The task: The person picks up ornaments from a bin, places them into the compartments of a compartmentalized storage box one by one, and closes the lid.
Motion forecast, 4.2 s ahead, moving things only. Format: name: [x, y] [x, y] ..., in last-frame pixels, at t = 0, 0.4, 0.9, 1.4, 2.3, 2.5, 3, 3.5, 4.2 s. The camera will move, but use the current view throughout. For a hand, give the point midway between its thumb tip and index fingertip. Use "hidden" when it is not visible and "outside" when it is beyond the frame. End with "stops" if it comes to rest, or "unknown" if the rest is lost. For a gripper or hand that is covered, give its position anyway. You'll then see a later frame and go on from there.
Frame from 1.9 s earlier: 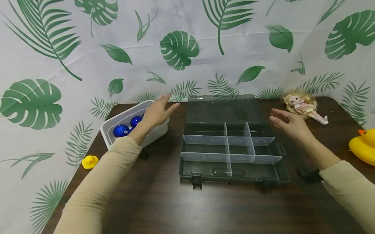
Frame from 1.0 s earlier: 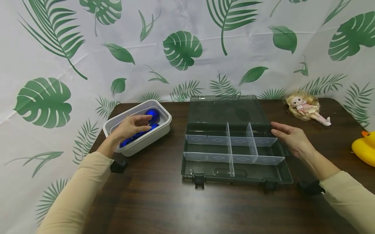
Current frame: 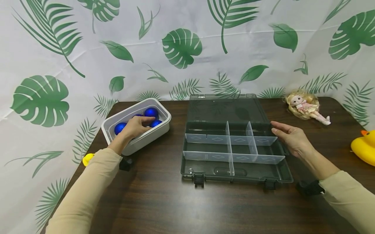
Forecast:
glittery blue ball ornament: [156, 124] [156, 124] [156, 123] [154, 112] [236, 117] [243, 118] [259, 122] [261, 125] [263, 127]
left hand: [156, 124] [156, 124] [158, 122] [156, 109] [236, 114] [243, 115] [261, 119] [264, 122] [265, 124]

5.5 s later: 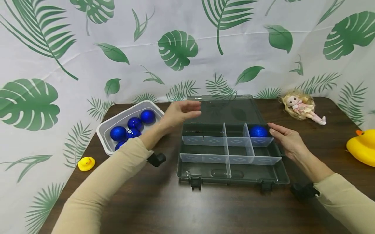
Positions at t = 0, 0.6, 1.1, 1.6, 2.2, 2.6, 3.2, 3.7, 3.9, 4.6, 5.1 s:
matte blue ball ornament: [148, 116] [148, 116] [148, 116] [149, 118] [146, 109] [163, 100] [218, 117] [237, 118] [239, 119] [239, 126] [234, 134]
left hand: [202, 109] [148, 108] [150, 111] [151, 114] [147, 107] [160, 99] [214, 114] [232, 116] [236, 117] [238, 125] [237, 125]

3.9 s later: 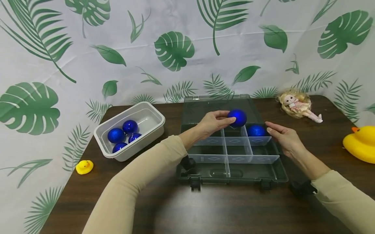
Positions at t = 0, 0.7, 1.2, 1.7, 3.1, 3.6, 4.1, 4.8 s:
matte blue ball ornament: [237, 118] [237, 126] [232, 133] stops
shiny blue ball ornament: [135, 138] [135, 138] [135, 138] [135, 138] [137, 135] [138, 130] [159, 110] [208, 121]
left hand: [233, 117] [236, 124] [235, 124] [192, 116] [139, 135] [138, 125] [157, 105] [208, 118]

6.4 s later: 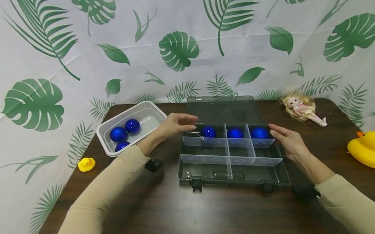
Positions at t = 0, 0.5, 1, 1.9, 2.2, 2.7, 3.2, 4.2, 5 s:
shiny blue ball ornament: [122, 147] [122, 147] [122, 147] [123, 146] [128, 142] [133, 136] [136, 128] hidden [265, 141]
left hand: [197, 123] [137, 129] [133, 138] [134, 143] [136, 139] [136, 129] [137, 121] unknown

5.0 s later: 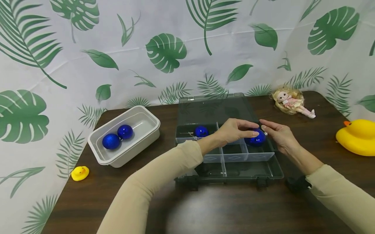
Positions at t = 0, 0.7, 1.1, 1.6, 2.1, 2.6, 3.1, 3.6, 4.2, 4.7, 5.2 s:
shiny blue ball ornament: [256, 137] [255, 145] stops
shiny blue ball ornament: [125, 132] [125, 132] [125, 132] [125, 132] [125, 132] [125, 132] [131, 128] [135, 129] [137, 128] [133, 115] [190, 117]
left hand: [259, 131] [263, 140] [251, 132] [172, 116] [129, 119] [124, 121] [130, 124] [136, 124] [136, 124] [132, 110] [185, 113]

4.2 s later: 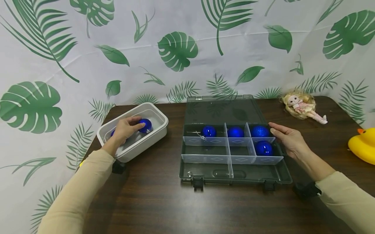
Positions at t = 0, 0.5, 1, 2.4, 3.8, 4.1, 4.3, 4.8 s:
shiny blue ball ornament: [145, 125] [143, 112] [199, 116] [240, 150] stops
left hand: [145, 121] [141, 107] [195, 112] [240, 140] [124, 121] [124, 122] [126, 123] [128, 127]

